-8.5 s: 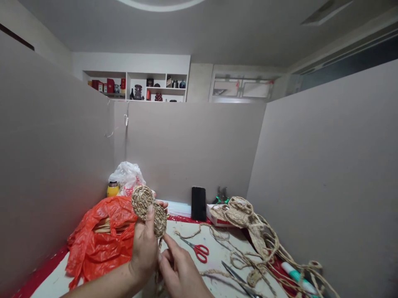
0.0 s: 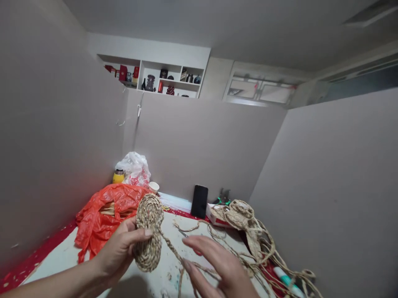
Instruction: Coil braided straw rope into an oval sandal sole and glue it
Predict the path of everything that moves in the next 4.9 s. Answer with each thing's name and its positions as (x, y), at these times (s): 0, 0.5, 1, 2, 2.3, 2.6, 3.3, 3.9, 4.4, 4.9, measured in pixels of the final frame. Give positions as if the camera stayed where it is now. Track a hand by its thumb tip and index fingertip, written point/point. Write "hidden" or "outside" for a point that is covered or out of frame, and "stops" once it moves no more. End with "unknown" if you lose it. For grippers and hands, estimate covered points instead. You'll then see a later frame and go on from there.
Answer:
oval coiled straw sole: (149, 232) (161, 215) (168, 210) (163, 207) (163, 208) (163, 209) (159, 205) (158, 206) (164, 205) (171, 202)
braided straw rope: (177, 257) (179, 231) (187, 249) (182, 256) (185, 263) (184, 249) (172, 251) (167, 251) (168, 254) (169, 250)
left hand: (154, 231)/(158, 226) (166, 211)/(166, 206) (171, 208)/(171, 203) (168, 204)/(165, 200) (169, 204)/(165, 198) (169, 204)/(163, 196) (168, 201)/(160, 187) (165, 202)/(155, 190) (173, 210)/(166, 199) (179, 214)/(171, 202)
right hand: (190, 265)/(183, 245) (181, 235)/(176, 235) (184, 230)/(183, 229) (177, 234)/(180, 229) (179, 233)/(181, 236) (186, 238)/(181, 242) (178, 238)/(174, 235) (178, 238)/(175, 240) (178, 226)/(179, 224) (179, 225)/(179, 210)

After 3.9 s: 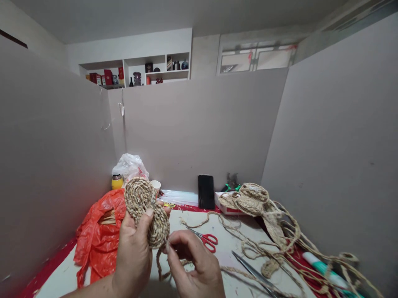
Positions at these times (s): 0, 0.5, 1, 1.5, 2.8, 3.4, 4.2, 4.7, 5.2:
oval coiled straw sole: (147, 212) (153, 210) (161, 205) (168, 202) (166, 225) (165, 223) (166, 226) (151, 205) (185, 288)
braided straw rope: (159, 265) (161, 269) (164, 262) (161, 257) (174, 276) (173, 268) (175, 272) (170, 257) (174, 255)
left hand: (152, 206)/(143, 193) (160, 215)/(156, 201) (170, 218)/(163, 204) (169, 216)/(166, 203) (172, 222)/(173, 219) (173, 221)/(174, 216) (174, 224)/(174, 219) (158, 211)/(161, 203) (171, 287)/(188, 292)
right hand: (173, 246)/(167, 250) (169, 233)/(174, 228) (172, 230)/(174, 211) (172, 228)/(181, 209) (178, 223)/(179, 232) (179, 224)/(181, 233) (176, 227)/(179, 237) (193, 204)/(190, 216) (194, 268)/(186, 290)

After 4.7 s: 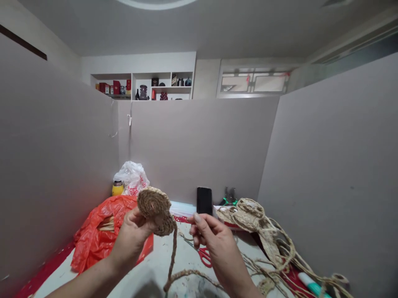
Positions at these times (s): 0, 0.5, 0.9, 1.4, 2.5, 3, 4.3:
oval coiled straw sole: (156, 211) (185, 290) (201, 272) (193, 221) (175, 215) (167, 214) (154, 288)
braided straw rope: (172, 261) (175, 259) (178, 258) hidden (170, 255) (183, 287) (194, 255)
left hand: (162, 217)/(164, 210) (173, 287)/(188, 292) (159, 260)/(166, 230) (173, 267)/(176, 250) (163, 201)/(169, 208) (175, 225)/(178, 219) (170, 279)/(169, 260)
right hand: (194, 213)/(190, 224) (194, 272)/(185, 294) (207, 259)/(201, 258) (196, 224)/(197, 222) (186, 233)/(185, 239) (182, 230)/(175, 243) (186, 275)/(182, 271)

